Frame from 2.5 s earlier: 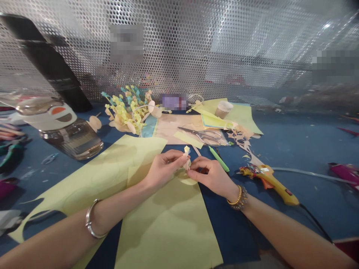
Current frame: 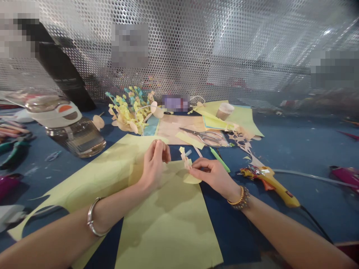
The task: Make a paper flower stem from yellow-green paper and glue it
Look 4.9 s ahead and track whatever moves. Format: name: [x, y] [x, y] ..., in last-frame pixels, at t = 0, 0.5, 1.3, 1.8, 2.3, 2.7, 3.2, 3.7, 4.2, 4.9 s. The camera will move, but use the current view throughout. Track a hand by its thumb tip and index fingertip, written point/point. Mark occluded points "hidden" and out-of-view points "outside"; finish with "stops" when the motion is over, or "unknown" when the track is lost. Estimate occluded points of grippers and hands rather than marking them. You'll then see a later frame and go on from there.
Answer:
small paper flower stem on a round yellow-green base: [187, 163] [192, 157] stops
left hand: [163, 141]/[165, 155] [166, 146]/[164, 153] [198, 158]/[196, 159] [192, 158]/[193, 161] [193, 160]/[192, 159] [192, 160]/[190, 161] [193, 159]/[190, 161] [193, 161]/[191, 161] [193, 159]/[190, 161] [190, 157]/[191, 160]
right hand: [190, 170]/[190, 176] [194, 163]/[193, 167] [194, 162]/[192, 165] [194, 163]/[190, 167] [194, 162]/[192, 165] [195, 162]/[194, 162] [195, 163]/[192, 165] [194, 163]/[192, 165] [193, 164]/[192, 166] [193, 166]/[192, 168]

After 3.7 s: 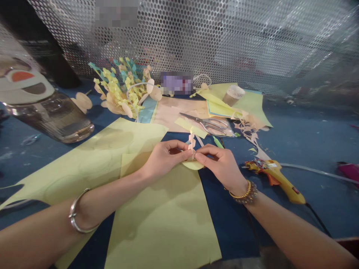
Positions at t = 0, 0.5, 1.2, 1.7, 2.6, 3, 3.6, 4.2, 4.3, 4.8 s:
left hand: [195, 152]/[191, 152] [195, 151]/[191, 152] [192, 148]/[192, 151] [191, 147]/[193, 153] [189, 143]/[191, 146] [187, 141]/[192, 145] [188, 145]/[193, 152] [187, 146]/[192, 151] stops

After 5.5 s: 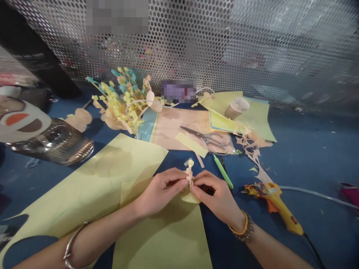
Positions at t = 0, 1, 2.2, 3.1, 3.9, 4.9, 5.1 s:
right hand: [192, 186]/[190, 190] [193, 187]/[190, 188] [195, 183]/[193, 182] [193, 186]/[192, 185] stops

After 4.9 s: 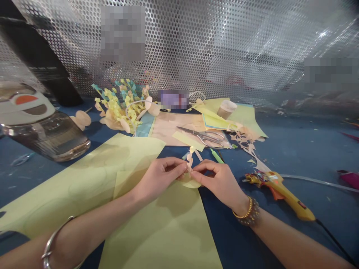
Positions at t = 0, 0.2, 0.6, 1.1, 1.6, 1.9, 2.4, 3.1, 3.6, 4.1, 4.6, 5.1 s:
small paper flower stem on a round yellow-green base: [190, 167] [189, 167] [189, 167] [188, 170] [188, 171] [188, 171] [187, 171] [186, 171] [187, 172] [186, 173] [187, 173] [191, 164]
left hand: [189, 166]/[190, 171] [190, 166]/[190, 167] [190, 167]/[190, 171] [191, 165]/[189, 172] [189, 162]/[190, 170] [189, 163]/[189, 171] [186, 160]/[188, 167] [184, 159]/[186, 163] [187, 161]/[189, 166] [188, 162]/[189, 166] [186, 158]/[189, 159] [192, 165]/[192, 161]
right hand: [191, 173]/[191, 176] [191, 175]/[191, 177] [190, 176]/[190, 177] [190, 177]/[189, 180] [190, 178]/[189, 180] [190, 178]/[188, 181] [189, 178]/[188, 181] [188, 178]/[189, 183] [189, 179]/[188, 184] [189, 180]/[188, 185] [189, 180]/[188, 184] [192, 168]/[191, 172]

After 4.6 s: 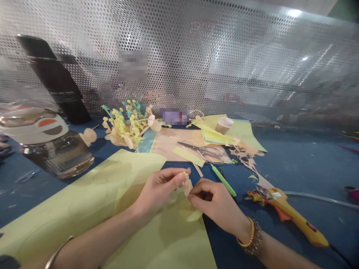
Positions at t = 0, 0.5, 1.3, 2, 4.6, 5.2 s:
small paper flower stem on a round yellow-green base: [188, 191] [192, 180] [132, 131] [157, 137] hidden hidden
yellow-green sheet with traced circles and cut-outs: [85, 203] [85, 203] [85, 203] [85, 203] hidden [93, 176]
uncut rectangular yellow-green sheet: [159, 242] [159, 242] [159, 242] [159, 242] outside [181, 257]
left hand: [187, 175]/[190, 175] [193, 181]/[193, 178] [134, 119]/[134, 119] [157, 134]/[156, 135] unknown
right hand: [191, 197]/[189, 202] [193, 184]/[192, 189] [196, 182]/[190, 183] [163, 138]/[162, 135] outside/[171, 229] outside/[190, 225]

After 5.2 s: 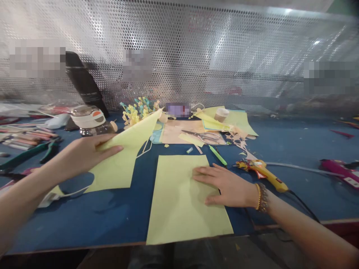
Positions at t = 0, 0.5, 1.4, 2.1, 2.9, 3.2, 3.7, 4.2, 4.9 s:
yellow-green sheet with traced circles and cut-outs: [118, 157] [187, 147] [197, 123] [175, 118] [172, 114] [166, 115] [175, 116] [178, 121] [161, 111]
silver metal scissors: [201, 136] [201, 136] hidden hidden [206, 135] [220, 126] [217, 130] [215, 134] [222, 128]
left hand: [122, 147]/[119, 140] [174, 144]/[171, 125] [157, 137]/[155, 133] unknown

